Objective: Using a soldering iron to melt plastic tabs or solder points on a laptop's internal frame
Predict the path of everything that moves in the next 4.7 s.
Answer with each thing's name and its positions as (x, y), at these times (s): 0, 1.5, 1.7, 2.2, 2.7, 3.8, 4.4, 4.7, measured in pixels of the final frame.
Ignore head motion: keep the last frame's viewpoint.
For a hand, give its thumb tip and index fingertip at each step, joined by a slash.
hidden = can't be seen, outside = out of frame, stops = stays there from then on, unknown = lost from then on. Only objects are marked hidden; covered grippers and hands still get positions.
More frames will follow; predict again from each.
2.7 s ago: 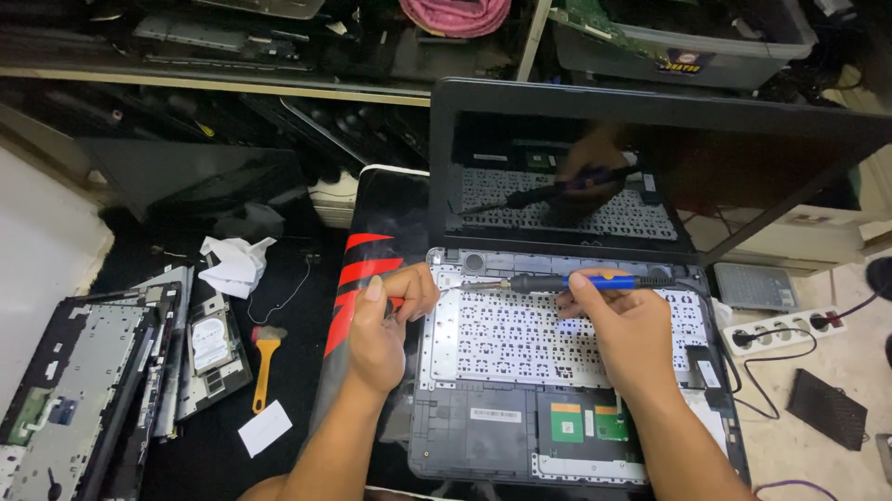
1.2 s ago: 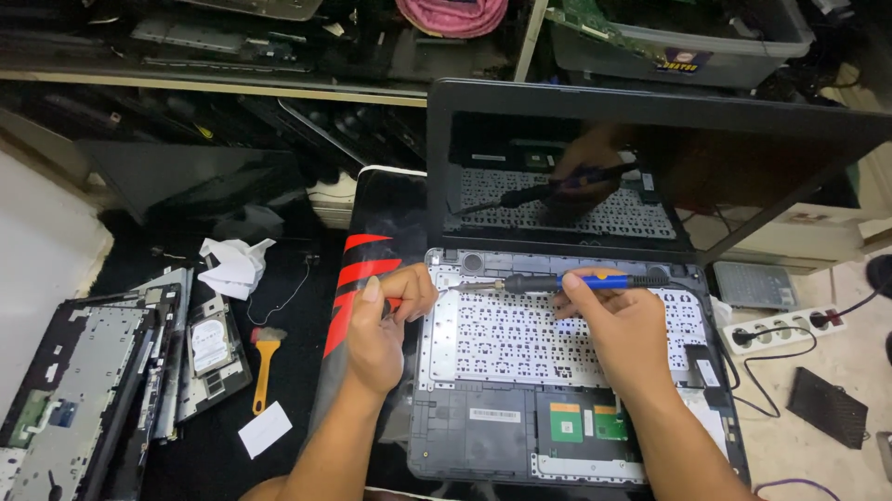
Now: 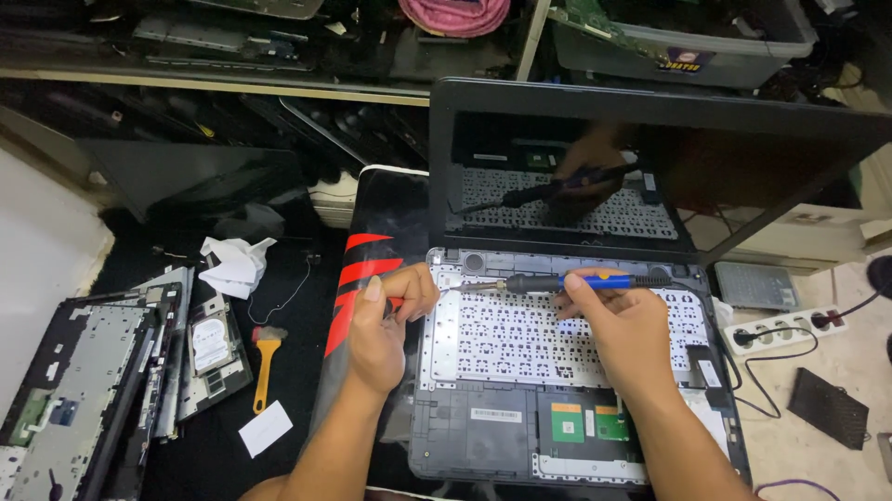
blue and black soldering iron: (559, 283) (560, 283) (560, 283) (562, 287) (566, 284) (627, 378) stops
red and black screwdriver: (394, 302) (395, 301) (394, 302) (395, 304) (394, 302) (378, 316) (324, 352) (372, 367)
left hand: (380, 273)/(400, 324) (381, 274)/(399, 323) (382, 273)/(399, 324) (379, 274)/(400, 324) (378, 275)/(398, 324) (358, 298)/(384, 334) (364, 374)/(341, 357) (378, 408)/(370, 372)
right hand: (568, 282)/(567, 279) (568, 279)/(566, 279) (568, 281)/(566, 281) (568, 281)/(567, 283) (572, 280)/(570, 282) (651, 392)/(650, 379) (666, 399)/(654, 377) (666, 398)/(655, 378)

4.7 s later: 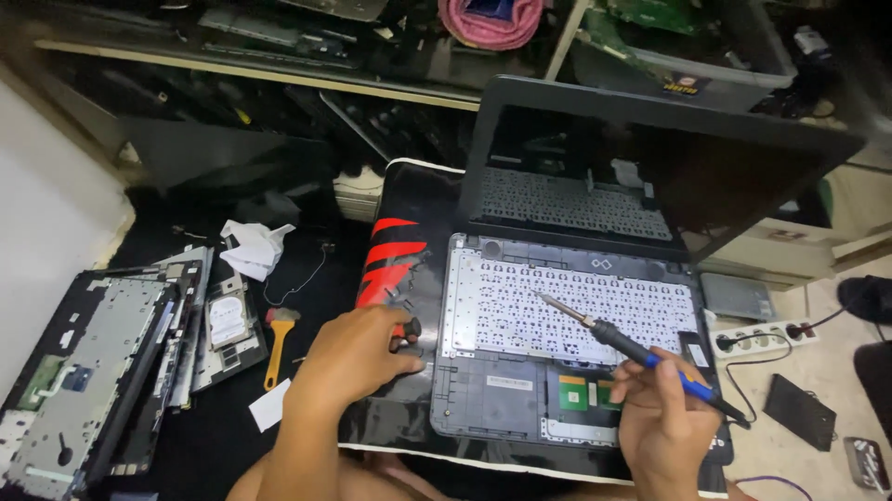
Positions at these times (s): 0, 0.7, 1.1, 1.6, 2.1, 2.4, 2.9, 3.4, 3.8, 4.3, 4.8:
blue and black soldering iron: (634, 351) (633, 352) (628, 352) (604, 362) (600, 359) (600, 358) (601, 358) (600, 358) (600, 357) (607, 346) (604, 361)
red and black screwdriver: (404, 333) (376, 312) (398, 300) (413, 297) stops
small black plastic piece: (411, 352) (436, 335) (464, 306) (481, 302) (485, 302) stops
left hand: (409, 368)/(402, 337) (427, 337)/(414, 333) (452, 308)/(456, 300) (467, 305)/(469, 283) (470, 307)/(470, 290) (472, 309)/(470, 294) (474, 310)/(472, 295) (474, 312)/(474, 296) (473, 313)/(474, 295) (478, 315)/(476, 295) (473, 312)/(468, 286)
right hand: (666, 367)/(657, 351) (666, 371)/(655, 350) (657, 372)/(651, 345) (631, 379)/(622, 355) (628, 377)/(620, 352) (628, 376)/(620, 353) (629, 373)/(621, 350) (628, 373)/(623, 351) (628, 373)/(623, 350) (634, 367)/(628, 343) (635, 378)/(623, 356)

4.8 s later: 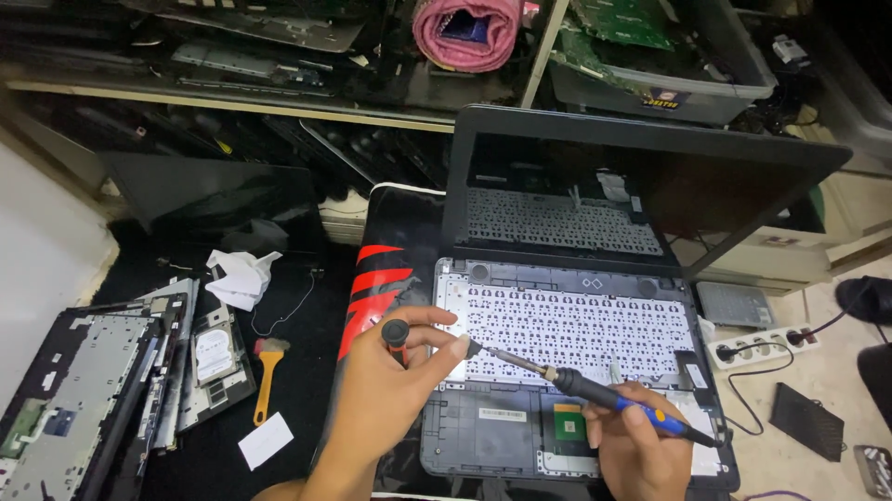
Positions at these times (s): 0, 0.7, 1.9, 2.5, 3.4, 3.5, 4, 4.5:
right hand: (633, 412)/(619, 387) (630, 407)/(620, 384) (630, 408)/(620, 386) (636, 406)/(625, 386) (613, 419)/(613, 398) stops

